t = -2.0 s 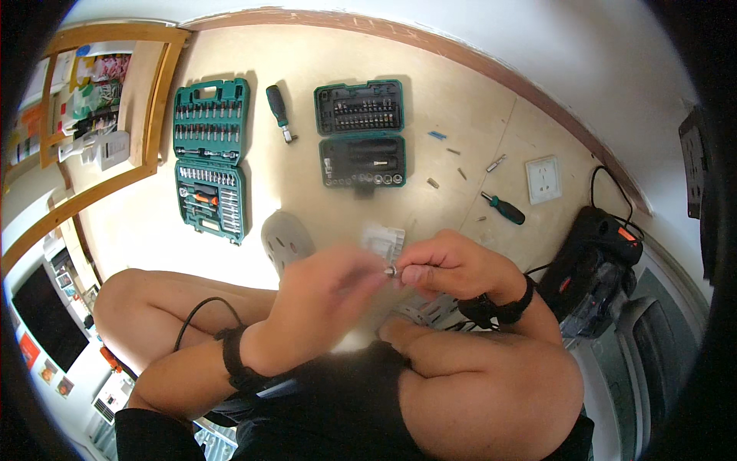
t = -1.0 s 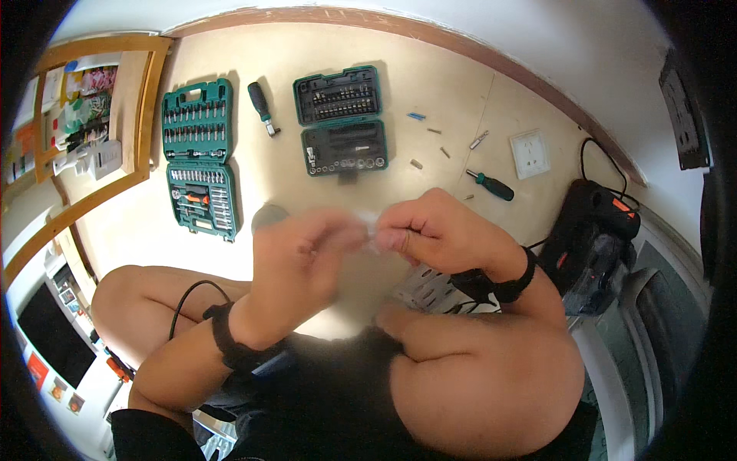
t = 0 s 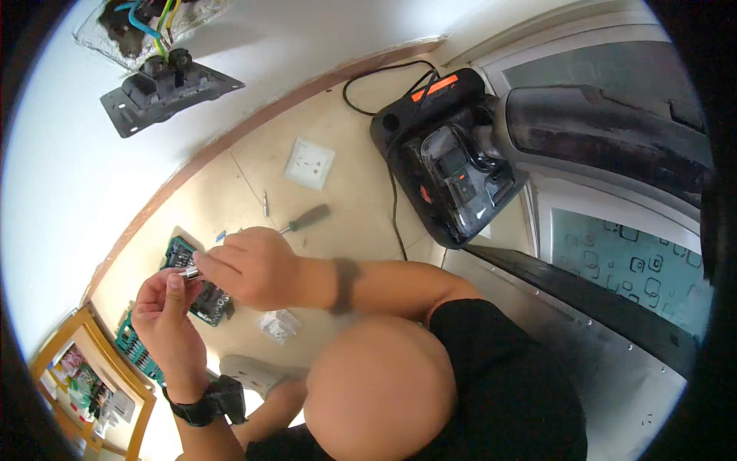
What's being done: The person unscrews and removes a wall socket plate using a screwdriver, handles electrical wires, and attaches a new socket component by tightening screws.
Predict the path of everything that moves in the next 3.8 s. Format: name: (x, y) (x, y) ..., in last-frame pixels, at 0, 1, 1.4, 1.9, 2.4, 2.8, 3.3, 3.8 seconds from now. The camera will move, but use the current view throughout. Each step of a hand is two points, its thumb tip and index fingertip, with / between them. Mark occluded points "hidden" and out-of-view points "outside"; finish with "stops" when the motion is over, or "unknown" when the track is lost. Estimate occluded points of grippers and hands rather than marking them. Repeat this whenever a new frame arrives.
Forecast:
long chrome extension bar: (193, 272) (226, 279) (253, 232) (212, 231) (227, 278) (221, 276) (211, 229) (272, 182)
small screwdriver bit: (182, 274) (223, 284) (176, 281) (188, 289) (205, 301) (220, 294) (188, 299) (170, 301)
left hand: (173, 273)/(179, 271) (202, 295)/(202, 289) (155, 292)/(157, 280) (171, 301)/(168, 289) (196, 319)/(177, 311) (223, 305)/(202, 302) (180, 286)/(175, 280) (155, 306)/(165, 305)
right hand: (221, 277)/(202, 259) (235, 277)/(259, 297) (265, 256)/(256, 245) (301, 187)/(263, 192) (247, 296)/(213, 262) (244, 295)/(209, 258) (241, 237)/(231, 217) (276, 168)/(277, 166)

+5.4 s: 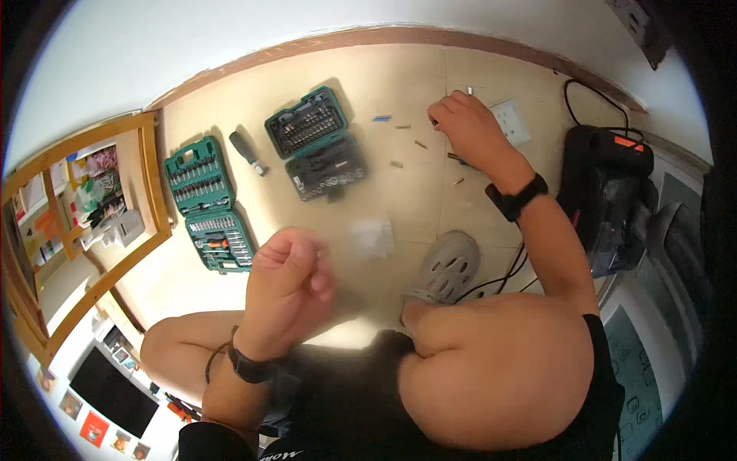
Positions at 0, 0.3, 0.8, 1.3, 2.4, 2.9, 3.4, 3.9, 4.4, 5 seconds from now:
small screwdriver bit: hidden (334, 244) (354, 236) (373, 232) (329, 231) (377, 226) (505, 236) hidden (642, 29) (646, 39)
short chrome bit holder: (434, 121) (360, 236) (374, 228) (404, 225) (372, 225) (437, 233) hidden hidden hidden hidden
green and black screwdriver: (457, 158) (457, 158) (457, 158) (457, 158) (460, 213) (514, 216) (645, 254) hidden hidden hidden
dark gray wall socket: (640, 28) (640, 28) (640, 28) (640, 28) (640, 28) (640, 28) (640, 28) (640, 28) (608, 7) (604, 16)
left hand: (298, 239)/(319, 243) (321, 248)/(328, 239) (341, 246)/(336, 233) (366, 239)/(365, 222) (337, 240)/(334, 218) (343, 239)/(365, 218) (573, 316)/(624, 196) outside/(569, 3) (603, 20)/(634, 28) (593, 26)/(637, 33)
right hand: (445, 124)/(441, 121) (380, 241)/(367, 227) (387, 235)/(382, 218) (415, 231)/(406, 203) (474, 230)/(456, 199) (529, 235)/(503, 200) (619, 297)/(620, 230) unknown

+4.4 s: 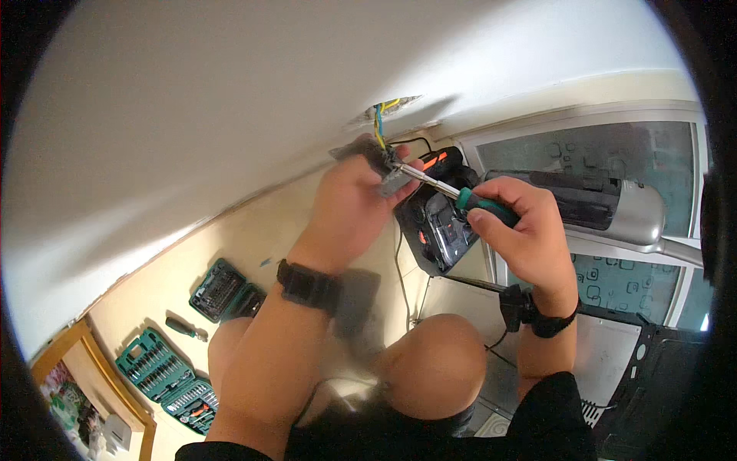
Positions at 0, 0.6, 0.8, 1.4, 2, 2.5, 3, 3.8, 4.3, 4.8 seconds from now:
small screwdriver bit: (396, 165) (400, 167) (397, 168) hidden hidden hidden hidden (367, 183) (377, 172) (380, 168)
short chrome bit holder: (413, 173) (413, 175) (410, 175) (412, 176) (404, 182) (386, 195) (381, 204) (376, 195) (386, 181) (390, 175)
green and black screwdriver: (480, 205) (463, 208) (457, 200) (440, 193) (437, 201) (419, 220) (409, 236) (420, 235) (438, 216) (439, 209)
dark gray wall socket: (375, 163) (376, 163) (375, 162) (370, 162) (353, 163) (350, 164) (352, 170) stops
left hand: (374, 173)/(396, 148) (370, 176)/(401, 142) (369, 177)/(395, 138) (347, 167)/(382, 131) (326, 150)/(368, 123) (325, 145)/(362, 124) (329, 165)/(371, 132) (324, 163)/(376, 129) stops
right hand: (478, 213)/(476, 205) (465, 210)/(459, 223) (461, 204)/(459, 217) (444, 201)/(449, 213) (436, 208)/(442, 206) (413, 229)/(412, 233) (403, 243)/(406, 245) (412, 240)/(399, 253) (435, 226)/(447, 235) (439, 218)/(455, 226)

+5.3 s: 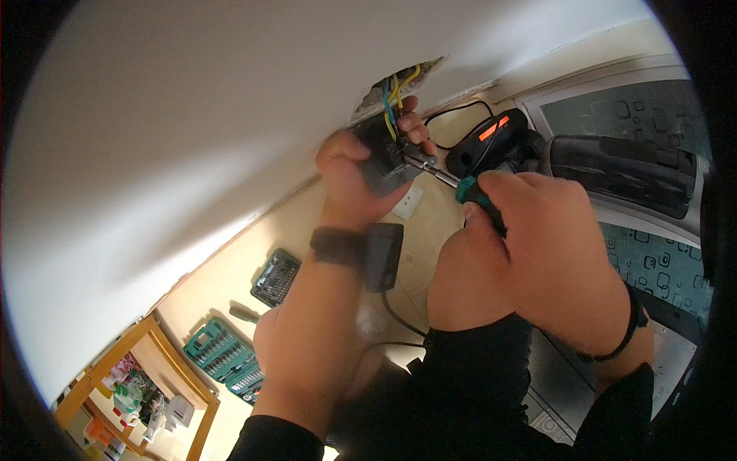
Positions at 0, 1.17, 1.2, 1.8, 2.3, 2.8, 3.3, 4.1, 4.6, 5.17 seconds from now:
green and black screwdriver: (477, 197) (459, 196) (457, 195) (487, 213) (464, 204) (453, 206) (473, 197) (477, 197) (464, 210) (452, 202)
right hand: (482, 217)/(497, 209) (477, 236)/(481, 207) (478, 239)/(479, 206) (467, 217)/(465, 206) (469, 225)/(477, 218) (476, 240)/(470, 194) (464, 204)/(482, 217) (486, 211)/(483, 189) (457, 202)/(467, 222) (471, 244)/(479, 219)

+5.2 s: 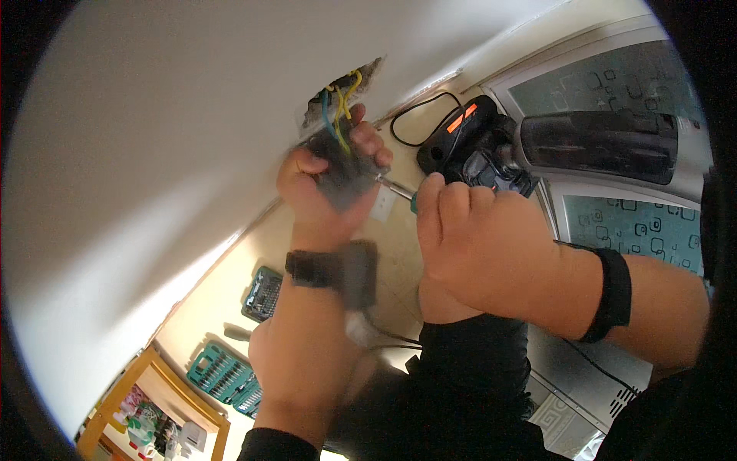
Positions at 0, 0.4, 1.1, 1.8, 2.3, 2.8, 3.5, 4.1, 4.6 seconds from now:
green and black screwdriver: (416, 204) (455, 207) (426, 210) (424, 195) (437, 213) (415, 207) (424, 196) (419, 215) (411, 208)
right hand: (441, 243)/(445, 217) (445, 176)/(428, 186) (428, 223)/(444, 224) (433, 223)/(436, 180) (435, 205)/(428, 224) (438, 248)/(442, 210) (441, 219)/(437, 183) (425, 222)/(430, 237) (436, 248)/(429, 200)

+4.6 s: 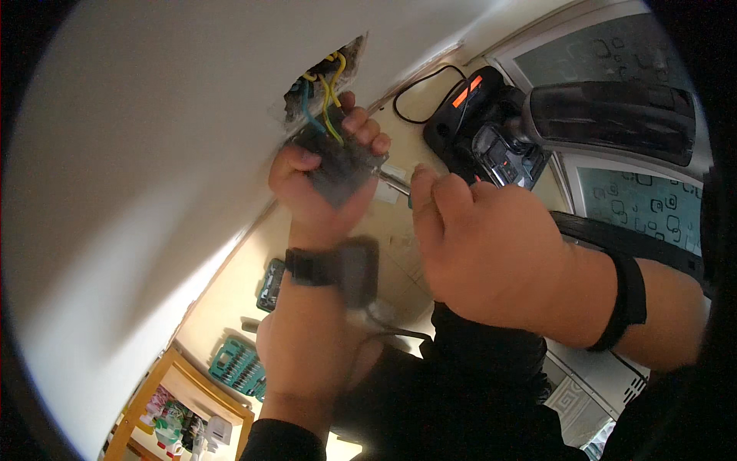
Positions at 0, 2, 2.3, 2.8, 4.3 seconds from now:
small screwdriver bit: hidden (363, 152) (419, 196) (446, 260) (424, 23)
short chrome bit holder: (380, 174) (380, 160) (437, 209) (458, 271) (441, 49)
green and black screwdriver: (411, 198) (443, 193) (501, 266) (496, 309) (494, 160)
dark gray wall socket: (336, 161) (340, 155) (341, 154) (320, 192) (342, 170)
left hand: (305, 162)/(351, 98) (306, 152)/(352, 97) (303, 152)/(353, 93) (360, 302)/(368, 251) (311, 176)/(340, 120)
right hand: (440, 239)/(430, 188) (461, 224)/(444, 172) (510, 261)/(481, 245) (518, 304)/(463, 297) (502, 122)/(460, 123)

